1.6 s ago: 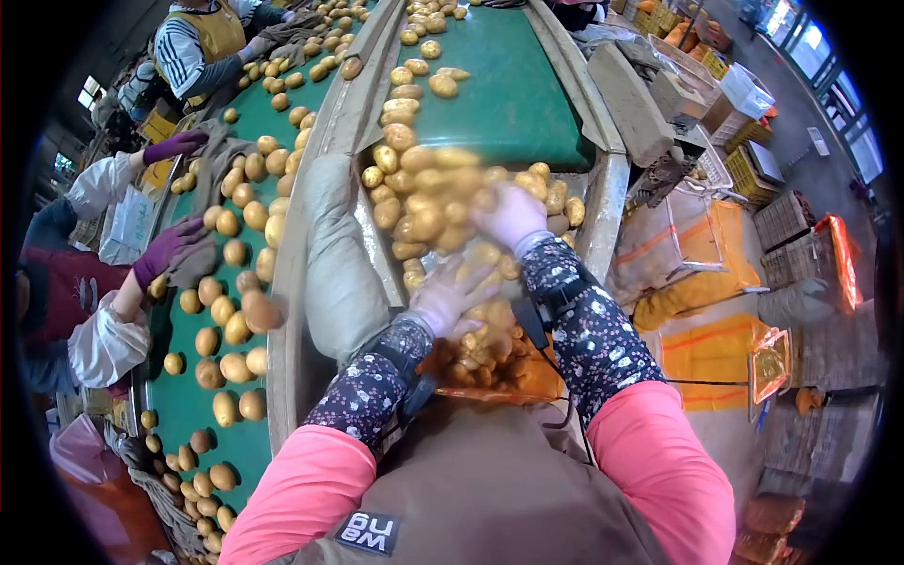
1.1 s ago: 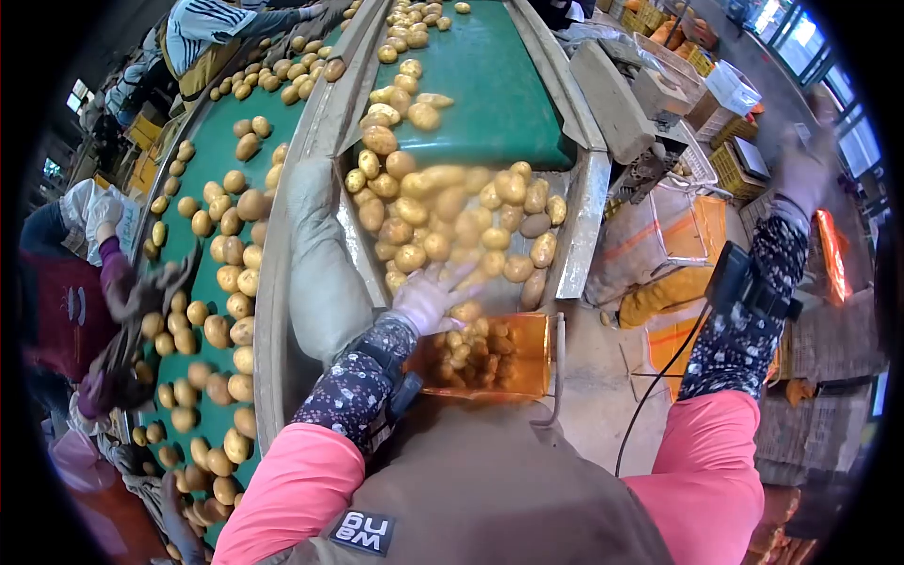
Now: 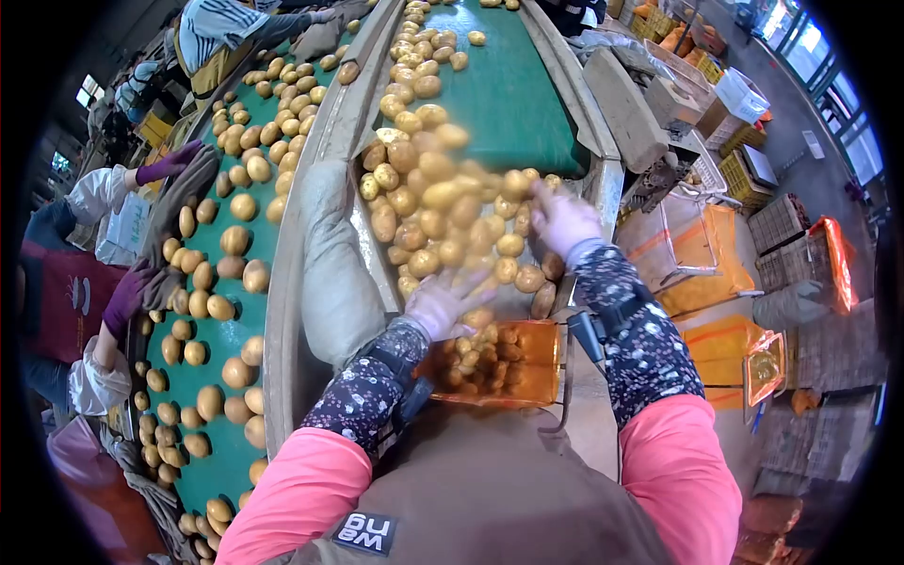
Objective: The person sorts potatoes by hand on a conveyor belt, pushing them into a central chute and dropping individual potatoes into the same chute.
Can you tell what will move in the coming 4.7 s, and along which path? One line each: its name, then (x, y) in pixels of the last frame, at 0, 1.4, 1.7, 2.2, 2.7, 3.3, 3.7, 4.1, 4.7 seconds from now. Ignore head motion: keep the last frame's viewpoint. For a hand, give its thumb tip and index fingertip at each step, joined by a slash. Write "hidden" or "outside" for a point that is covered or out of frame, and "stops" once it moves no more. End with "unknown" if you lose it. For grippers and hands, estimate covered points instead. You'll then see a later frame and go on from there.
round yellow potato: hidden (481, 193) (501, 222) (523, 233) hidden hidden hidden hidden hidden
left hand: (472, 328)/(493, 290) (474, 331)/(492, 293) (473, 334)/(493, 297) (473, 305)/(474, 259) (472, 312)/(479, 267) (472, 313)/(478, 279) (471, 333)/(486, 314) (473, 315)/(483, 282) (470, 302)/(467, 262)
right hand: (537, 211)/(538, 193) (496, 178)/(483, 168) (500, 215)/(496, 199) (520, 228)/(521, 209) (791, 229)/(810, 210) (498, 243)/(504, 201) (492, 270)/(493, 240) (456, 230)/(462, 202) (443, 218)/(444, 195)

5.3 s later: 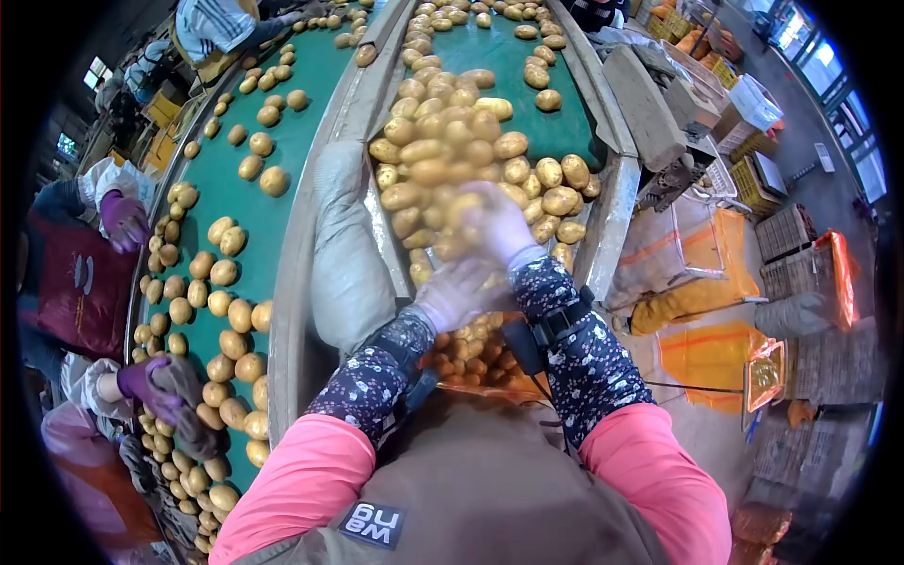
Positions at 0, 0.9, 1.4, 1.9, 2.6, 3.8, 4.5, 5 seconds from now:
left hand: (480, 313)/(496, 288) (481, 279)/(478, 245) (482, 280)/(478, 244) (480, 287)/(491, 250) (476, 272)/(474, 233) (476, 314)/(502, 289) (480, 306)/(500, 285) (478, 268)/(467, 231)
right hand: (463, 211)/(466, 187) (481, 233)/(497, 211) (477, 231)/(483, 195) (523, 253)/(520, 221) (506, 275)/(521, 230) (509, 270)/(493, 258) (744, 147)/(767, 120) (506, 284)/(500, 244)

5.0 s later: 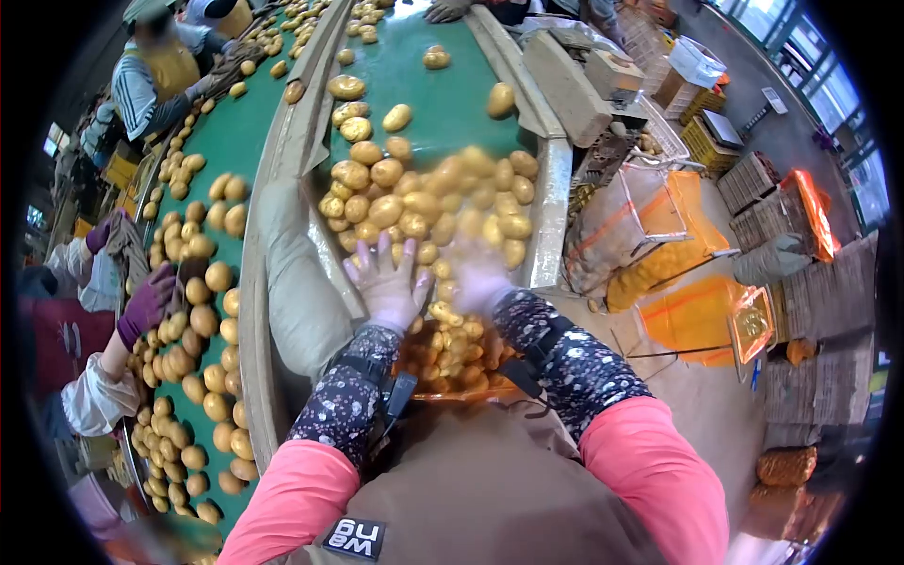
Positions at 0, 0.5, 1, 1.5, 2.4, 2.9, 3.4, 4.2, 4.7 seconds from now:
oval yellow potato: hidden hidden hidden hidden (503, 189) (799, 84) hidden hidden hidden
small yellow potato: hidden hidden hidden hidden hidden hidden hidden (474, 192) (513, 203)
left hand: (425, 275)/(409, 242) (434, 289)/(428, 258) (438, 300)/(435, 267) (431, 280)/(402, 239) (443, 312)/(451, 283) (442, 306)/(446, 271) (441, 311)/(447, 277) (443, 308)/(446, 269) (442, 314)/(451, 283)
right hand: (456, 286)/(444, 249) (438, 267)/(445, 229) (417, 235)/(413, 203) (367, 196)/(360, 175) (487, 204)/(499, 169) (771, 94)/(805, 80) (464, 207)/(459, 185) (460, 199)/(470, 179) (467, 205)/(453, 203)

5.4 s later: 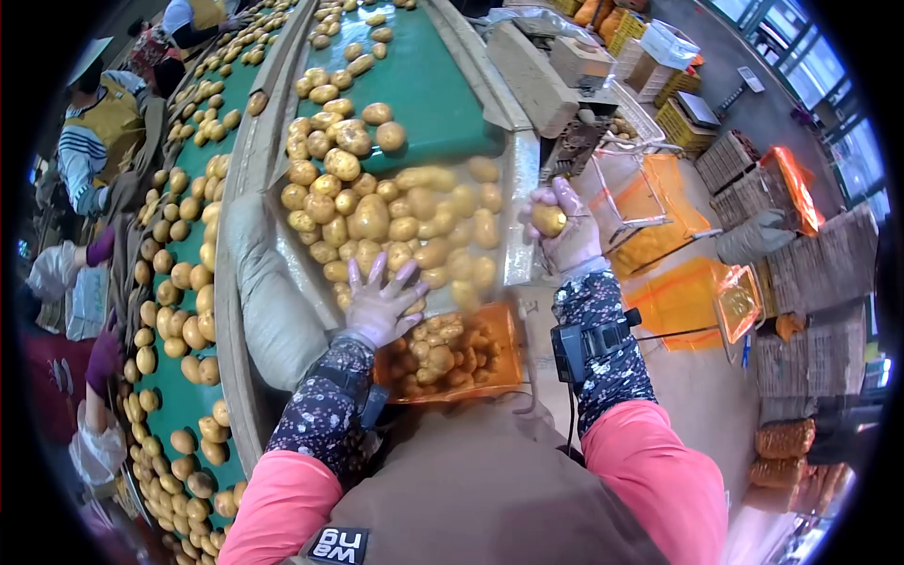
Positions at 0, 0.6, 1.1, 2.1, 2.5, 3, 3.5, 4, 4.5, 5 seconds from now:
small yellow potato: (548, 219) (537, 253) hidden hidden hidden hidden hidden hidden hidden hidden
left hand: (418, 316)/(426, 287) (417, 319)/(426, 289) (416, 321)/(422, 299) (416, 325)/(429, 286) (416, 307)/(414, 271) (412, 300)/(412, 262) (417, 313)/(421, 273) (418, 315)/(420, 271) (393, 276)/(373, 241) (405, 287)/(392, 261)
right hand: (554, 183)/(543, 189) (526, 239)/(514, 229) (376, 245)/(359, 215) (658, 159)/(694, 136) (434, 221)/(423, 193) (419, 244)/(405, 217) (420, 229)/(410, 209) (429, 224)/(422, 217) (418, 281)/(413, 244) (386, 235)/(390, 224)

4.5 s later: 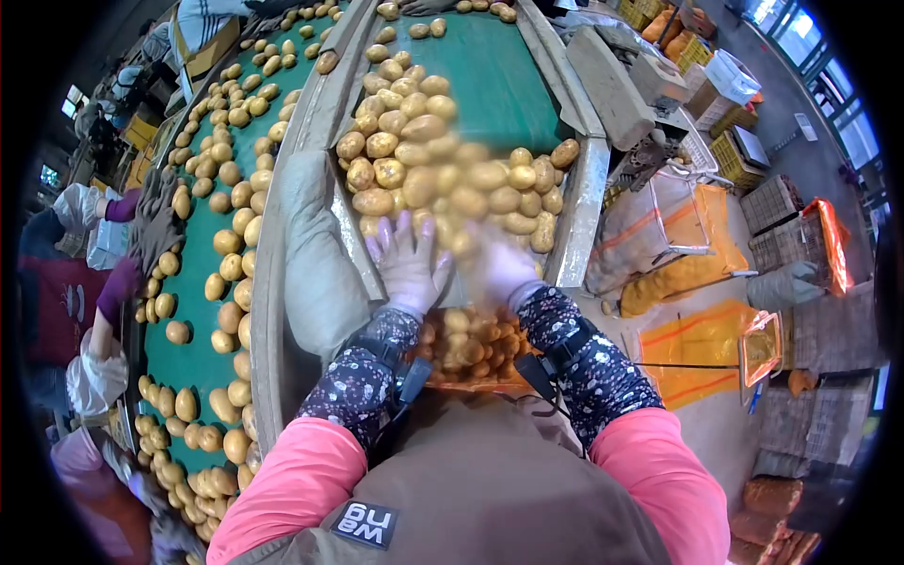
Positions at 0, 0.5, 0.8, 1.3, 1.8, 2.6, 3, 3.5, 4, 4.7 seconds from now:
large yellow potato: hidden hidden hidden hidden hidden (506, 168) (450, 229) hidden hidden hidden
left hand: (447, 257)/(433, 219) (457, 270)/(448, 242) (463, 308)/(466, 288) (466, 306)/(480, 271) (461, 299)/(476, 261) (463, 298)/(471, 263) (459, 298)/(473, 268) (459, 297)/(477, 266) (459, 295)/(476, 265) (459, 279)/(458, 245)
right hand: (471, 267)/(472, 229) (447, 215)/(452, 205) (451, 221)/(459, 213) (506, 198)/(511, 190) (496, 216)/(499, 178) (505, 180)/(515, 154) (440, 256)/(426, 228) (405, 388)/(400, 389) (443, 339)/(427, 335) (501, 247)/(499, 226)

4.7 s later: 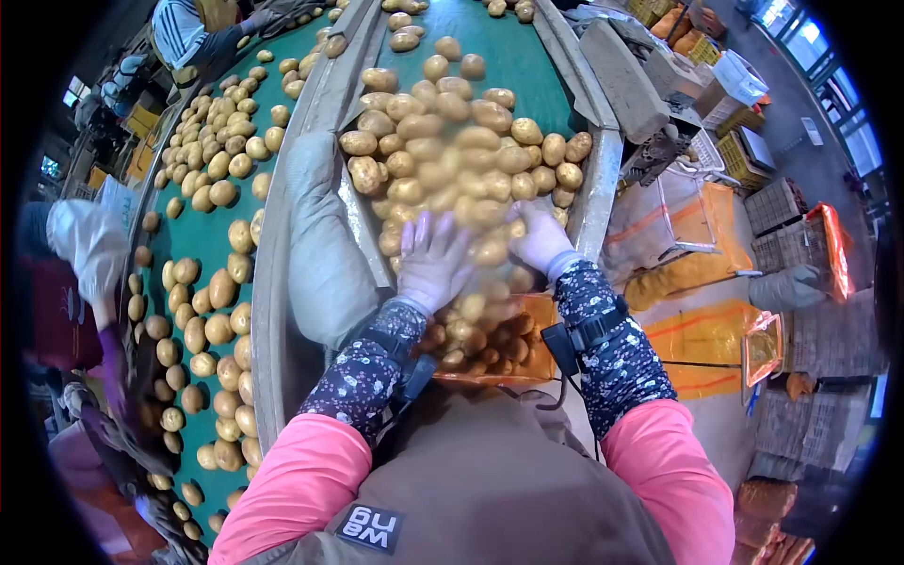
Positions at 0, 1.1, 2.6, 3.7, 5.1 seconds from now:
left hand: (469, 268)/(469, 233) (474, 294)/(480, 271) (471, 294)/(489, 262) (468, 270)/(463, 238) (472, 292)/(490, 266)
right hand: (512, 237)/(510, 215) (455, 238)/(455, 208) (528, 214)/(491, 206) (470, 228)/(472, 197) (468, 191)/(488, 152)

